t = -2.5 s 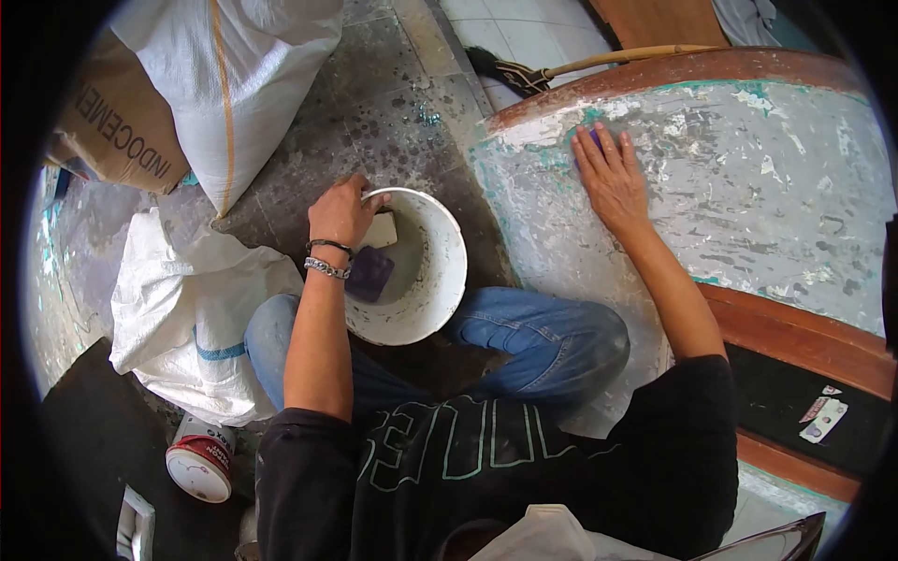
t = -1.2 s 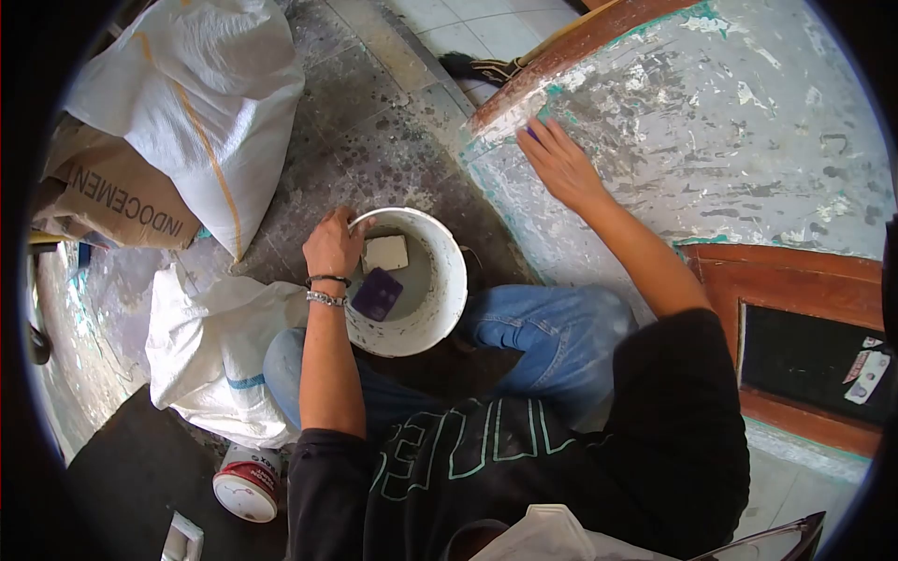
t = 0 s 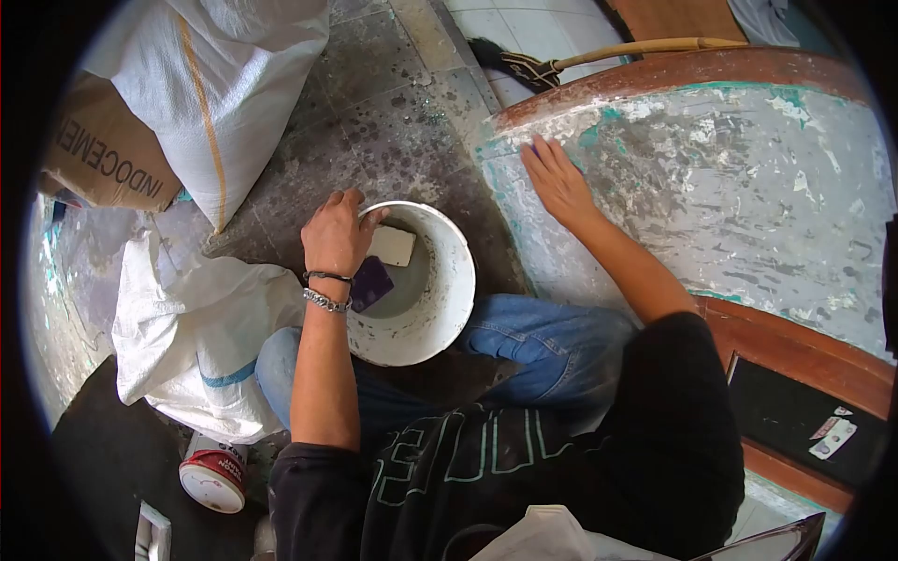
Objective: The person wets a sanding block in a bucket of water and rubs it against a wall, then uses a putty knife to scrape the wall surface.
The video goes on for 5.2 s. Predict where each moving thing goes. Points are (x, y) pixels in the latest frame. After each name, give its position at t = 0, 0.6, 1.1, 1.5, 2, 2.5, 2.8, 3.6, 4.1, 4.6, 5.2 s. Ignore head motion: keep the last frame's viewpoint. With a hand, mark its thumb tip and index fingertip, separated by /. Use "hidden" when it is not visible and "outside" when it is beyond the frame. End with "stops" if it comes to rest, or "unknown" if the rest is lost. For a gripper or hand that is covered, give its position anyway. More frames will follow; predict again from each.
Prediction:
purple sanding block: (537, 153) (540, 84) (525, 226) (522, 239) (520, 238) (487, 256) (375, 239) hidden hidden hidden (382, 232)
left hand: (379, 209)/(356, 202) (383, 209)/(362, 198) (529, 162)/(519, 142) (581, 127)/(577, 108) (585, 126)/(584, 116) (387, 227)/(368, 231) (224, 461)/(207, 454) (268, 458)/(257, 452) (269, 418)/(240, 421) unknown
right hand: (536, 174)/(529, 149) (534, 114)/(528, 93) (527, 236)/(523, 218) (521, 251)/(513, 229) (518, 250)/(512, 227) (493, 286)/(454, 257) (384, 261)/(377, 242) (377, 247)/(371, 227) (361, 256)/(369, 251) (374, 269)/(378, 251) (371, 250)/(370, 224)

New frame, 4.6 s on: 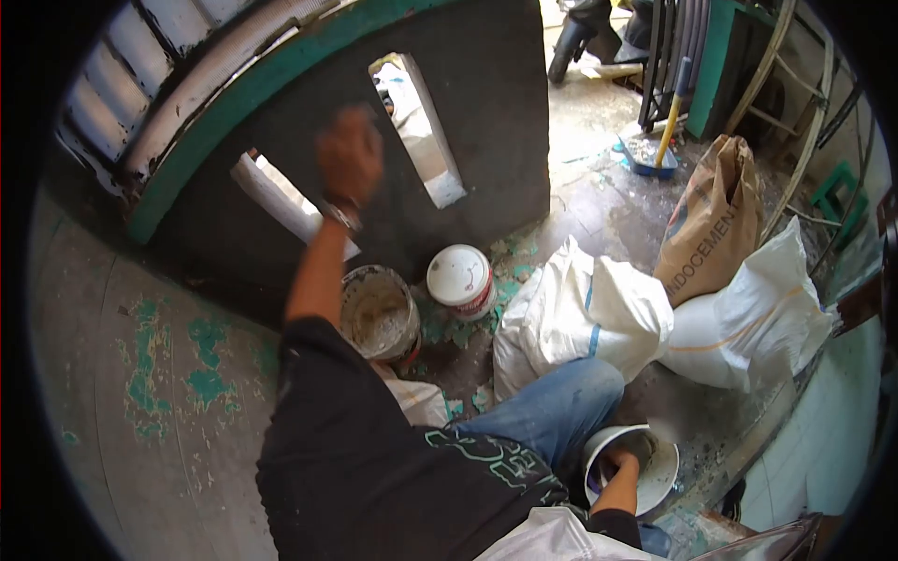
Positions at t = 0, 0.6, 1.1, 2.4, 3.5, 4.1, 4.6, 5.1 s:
metal putty knife: hidden (283, 30) (586, 190) (724, 555) (684, 560) (701, 547) (689, 554) (696, 556)
left hand: (370, 131)/(366, 117) (269, 36)/(267, 33) (559, 171)/(576, 161) (672, 441)/(669, 431) (673, 440)/(669, 429) (672, 441)/(669, 429) (673, 450)/(682, 437) (672, 442)/(673, 435)
right hand: (601, 453)/(608, 455) (628, 450)/(638, 447) (684, 431)/(697, 415) outside outside (678, 553)/(678, 552) stops

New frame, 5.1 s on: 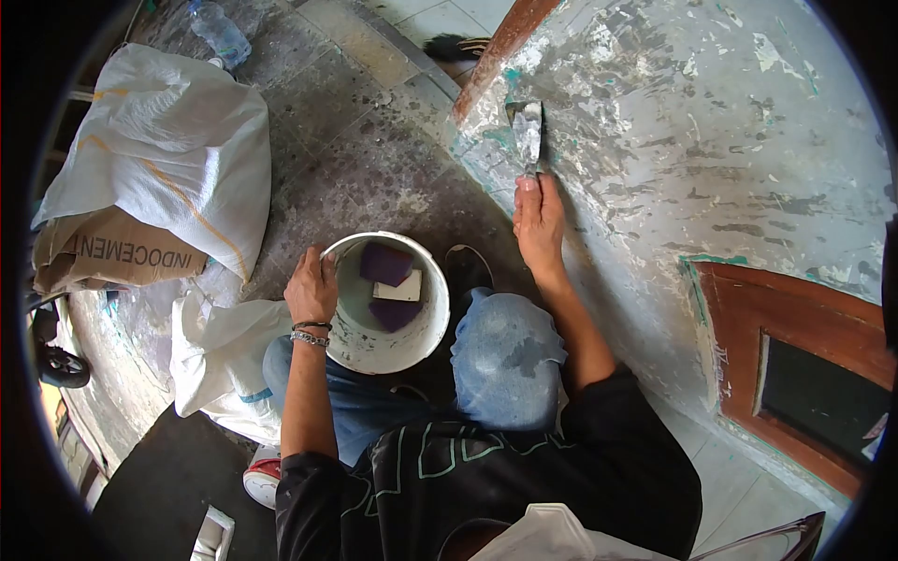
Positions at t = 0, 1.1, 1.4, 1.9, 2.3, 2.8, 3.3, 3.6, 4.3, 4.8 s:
metal putty knife: (529, 147) (539, 163) (526, 155) (529, 143) (532, 145) (532, 137) (478, 90) (536, 164) (502, 106) (507, 101)
right hand: (527, 183)/(518, 189) (534, 180)/(526, 192) (525, 185)/(517, 195) (533, 174)/(518, 185) (536, 170)/(524, 191) (539, 172)/(530, 197) (482, 122)/(483, 147) (550, 200)/(554, 181) (521, 80)/(524, 73) (544, 112)/(544, 92)

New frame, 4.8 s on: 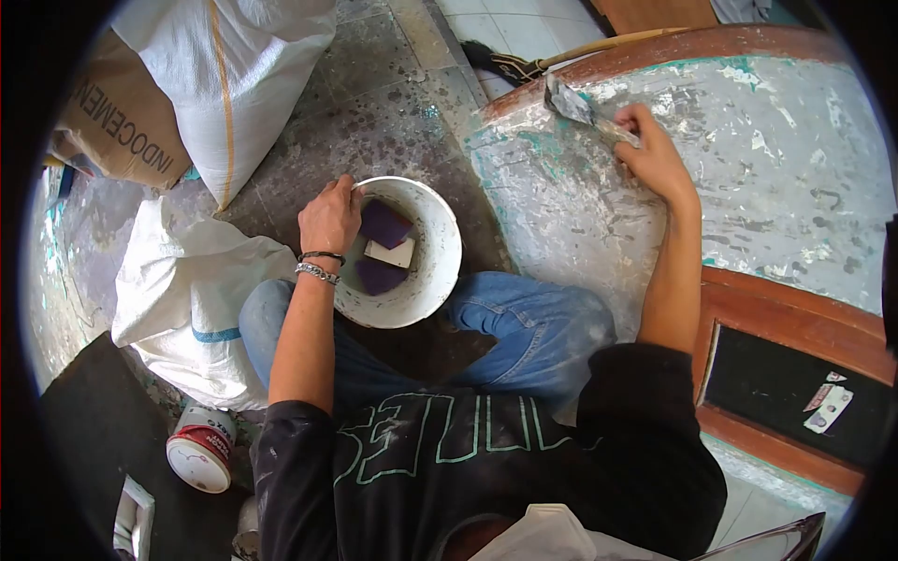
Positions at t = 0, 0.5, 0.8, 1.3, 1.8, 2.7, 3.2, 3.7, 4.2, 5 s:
metal putty knife: (588, 114) (631, 82) (611, 106) (574, 114) (588, 113) (595, 110) (571, 95) (548, 91) (546, 87) (580, 121)
right hand: (612, 130)/(614, 118) (670, 41)/(667, 34) (631, 53)/(627, 51) (605, 65)/(592, 89) (643, 85)/(624, 105) (642, 75)/(624, 95) (588, 42)/(579, 66) (515, 25)/(523, 51) (522, 28)/(528, 52) (612, 83)/(601, 94)

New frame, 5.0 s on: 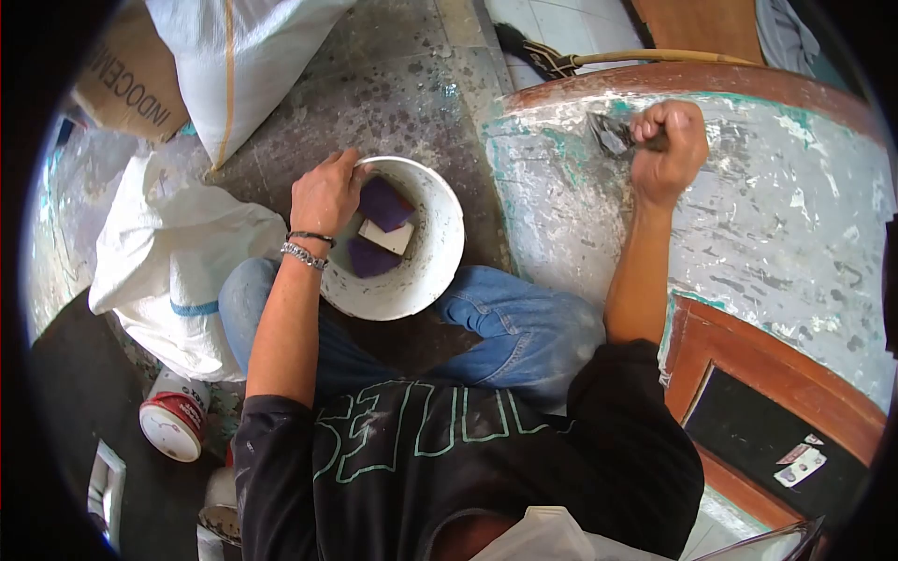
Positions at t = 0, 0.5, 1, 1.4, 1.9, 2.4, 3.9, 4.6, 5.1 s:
metal putty knife: (622, 136) (629, 147) (626, 144) (628, 143) (597, 135) (597, 137) (625, 118) (641, 124) (579, 191)
right hand: (666, 104)/(650, 112) (676, 126)/(660, 131) (662, 117)/(644, 129) (669, 120)/(649, 130) (622, 88)/(607, 101) (644, 78)/(626, 88) (683, 75)/(669, 74) (693, 121)/(692, 123) (582, 220)/(595, 208)

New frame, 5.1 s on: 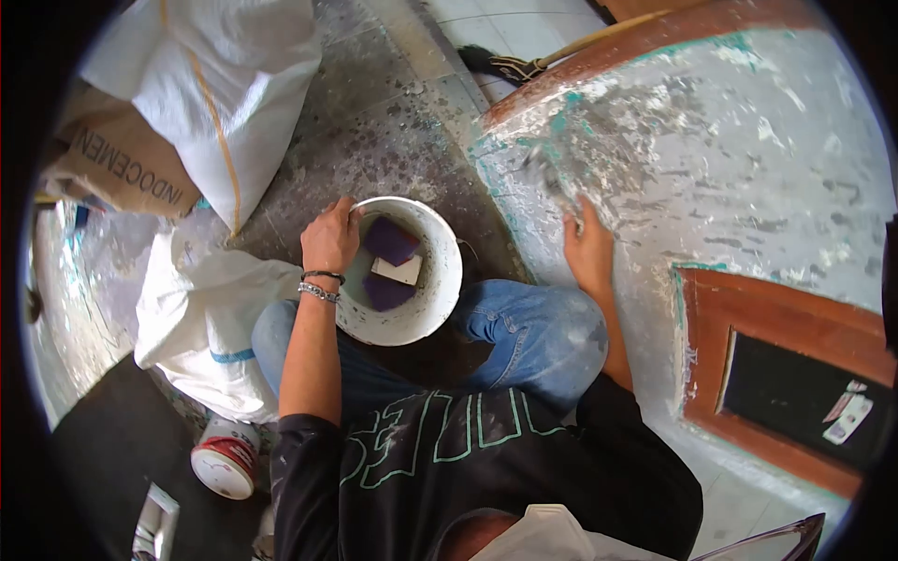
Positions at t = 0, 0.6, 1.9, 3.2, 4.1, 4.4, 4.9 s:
white plastic bucket: (393, 271) (390, 241) (342, 196) (343, 194) stops
metal putty knife: (560, 189) (550, 225) (515, 173) (506, 143) (523, 160) (505, 151) (517, 158)
left hand: (357, 208)/(349, 207) (328, 202)/(322, 212) (273, 211)/(273, 216) stops
right hand: (569, 216)/(579, 201) (551, 249)/(549, 245) (511, 191)/(507, 208) (501, 165)/(497, 176) (516, 174)/(512, 185) (507, 167)/(501, 176) (511, 172)/(503, 183)

